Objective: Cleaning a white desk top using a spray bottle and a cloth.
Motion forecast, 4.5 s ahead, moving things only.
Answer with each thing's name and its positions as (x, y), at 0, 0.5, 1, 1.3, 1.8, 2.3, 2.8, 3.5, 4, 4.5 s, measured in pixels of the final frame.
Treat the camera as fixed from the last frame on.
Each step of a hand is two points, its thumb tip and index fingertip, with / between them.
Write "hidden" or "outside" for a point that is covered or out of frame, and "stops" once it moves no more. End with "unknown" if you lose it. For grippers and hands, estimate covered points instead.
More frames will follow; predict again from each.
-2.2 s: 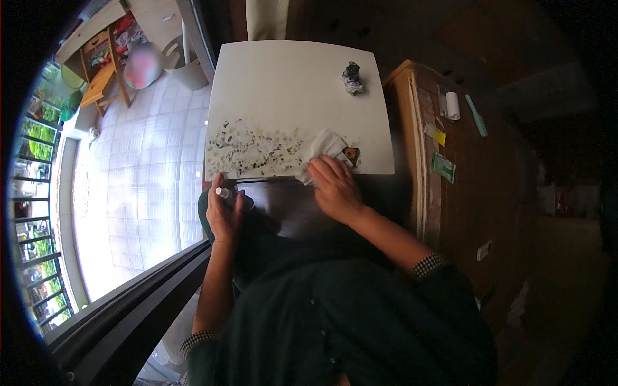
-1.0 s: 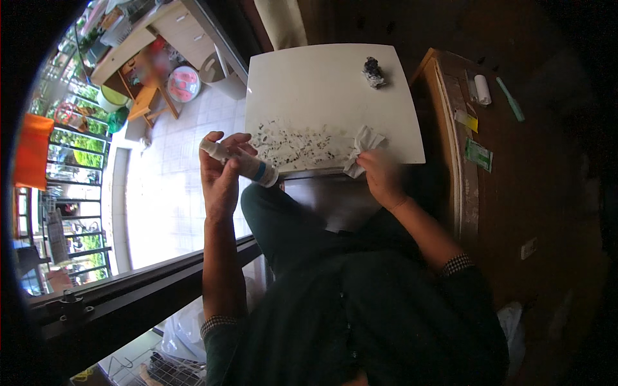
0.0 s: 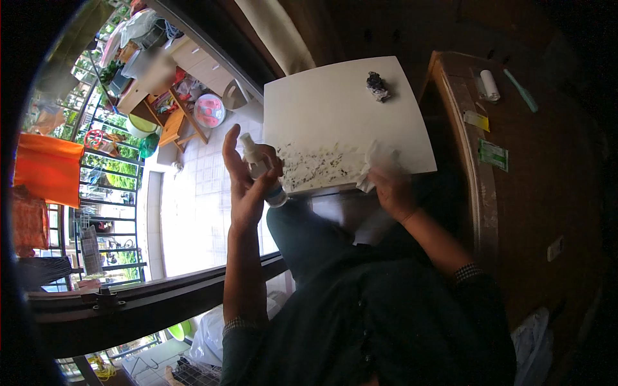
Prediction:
small clear spray bottle with white nozzle: (263, 173) (287, 183) (324, 188) (331, 188) (329, 185) (330, 187) (311, 209) (299, 210) (294, 206) (289, 208)
white cleaning cloth: (377, 161) (373, 163) (375, 160) (376, 161) (377, 161) (376, 161) (358, 158) stops
left hand: (271, 169)/(239, 125) (293, 179)/(263, 138) (332, 192)/(320, 167) (337, 191)/(332, 168) (334, 189)/(328, 166) (336, 191)/(328, 168) (319, 211)/(303, 192) (309, 211)/(293, 197) (305, 205)/(293, 194) (299, 204)/(286, 194)
right hand: (377, 181)/(373, 175) (377, 183)/(371, 175) (378, 182)/(371, 175) (379, 183)/(373, 176) (379, 183)/(372, 177) (380, 183)/(373, 176) (351, 182)/(343, 174) (359, 186)/(351, 174) (357, 185)/(347, 170) (361, 190)/(351, 173)

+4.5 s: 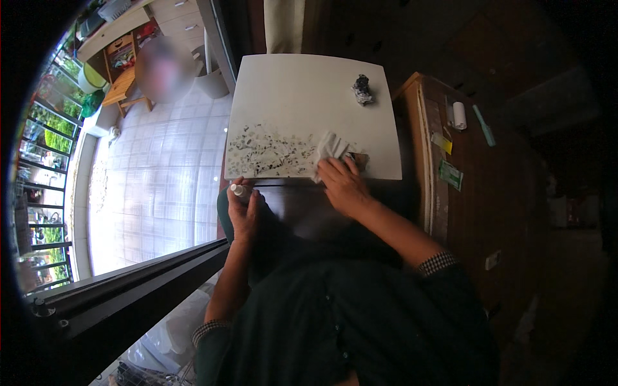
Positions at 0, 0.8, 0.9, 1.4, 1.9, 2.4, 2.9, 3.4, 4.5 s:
white cleaning cloth: (331, 151) (331, 153) (327, 147) (325, 147) (327, 157) (328, 153) (319, 149) (323, 155) (344, 165)
right hand: (326, 187)/(319, 168) (325, 194)/(320, 171) (324, 190)/(318, 169) (319, 171)/(313, 157) (328, 180)/(318, 167) (324, 189)/(317, 166) (318, 188)/(310, 163) (323, 189)/(313, 168) (352, 180)/(342, 172)

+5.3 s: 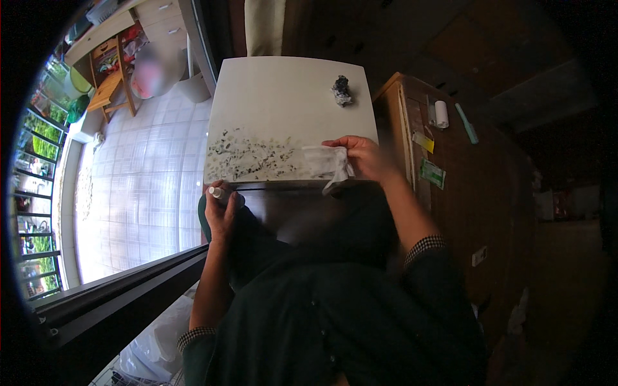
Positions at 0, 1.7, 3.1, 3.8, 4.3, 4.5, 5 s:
white cleaning cloth: (327, 162) (338, 169) (384, 166) (379, 163) (343, 155) (324, 150) (329, 142)
right hand: (343, 151)/(330, 141) (336, 186)/(327, 176) (360, 188)/(356, 161) (337, 190)/(338, 149) (313, 200)/(316, 155) (302, 178)/(301, 142) (255, 182)/(256, 145)

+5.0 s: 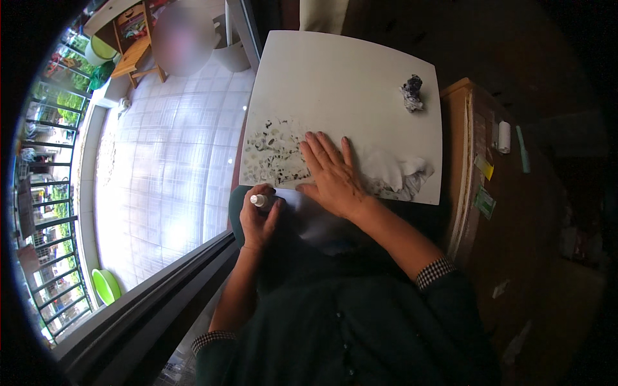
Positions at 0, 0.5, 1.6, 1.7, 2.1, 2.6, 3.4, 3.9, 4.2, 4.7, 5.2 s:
white cleaning cloth: (398, 175) (398, 175) (398, 175) (398, 175) (399, 161) (336, 147) (328, 159) (335, 170) (340, 173) (343, 176) (348, 183)
right hand: (301, 185)/(307, 143) (318, 194)/(316, 168) (327, 150)/(322, 147) (325, 149)/(321, 145) (372, 177)/(367, 167) (323, 157)/(317, 149) (327, 150)/(321, 149) (328, 148)/(325, 148) (325, 148)/(322, 147) (326, 153)/(325, 151) (328, 159)/(328, 157)

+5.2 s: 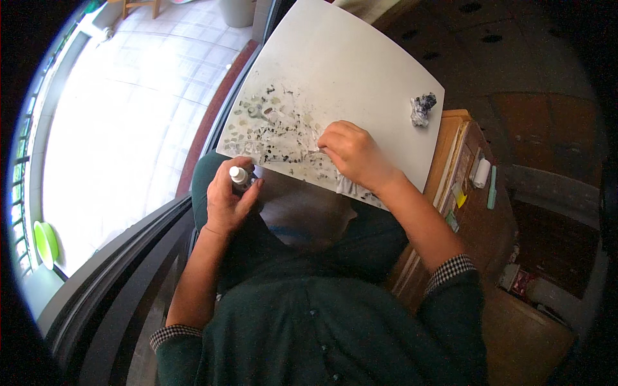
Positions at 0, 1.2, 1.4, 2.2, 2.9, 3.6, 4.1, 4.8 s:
white cleaning cloth: (350, 181) (340, 179) (337, 182) (335, 191) (327, 172) (338, 200) (339, 199) (335, 170)
right hand: (323, 147)/(323, 145) (320, 141)/(319, 137) (321, 139)/(320, 135) (316, 147)/(315, 146) (316, 126)/(314, 124) (316, 168)/(314, 167) (323, 163)/(322, 162) (323, 128)/(321, 125)

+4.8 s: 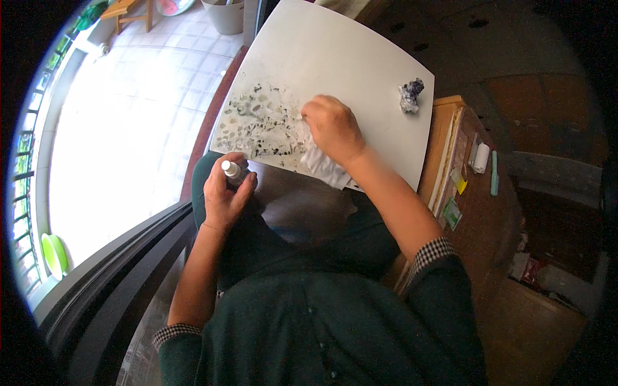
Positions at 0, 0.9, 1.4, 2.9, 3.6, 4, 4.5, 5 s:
white cleaning cloth: (323, 162) (318, 184) (313, 179) (313, 172) (305, 151) (304, 154) stops
right hand: (309, 123)/(308, 121) (296, 140)/(296, 141) (293, 134)/(293, 134) (299, 125)/(296, 125) (296, 106)/(296, 106) (293, 109)/(292, 110) stops

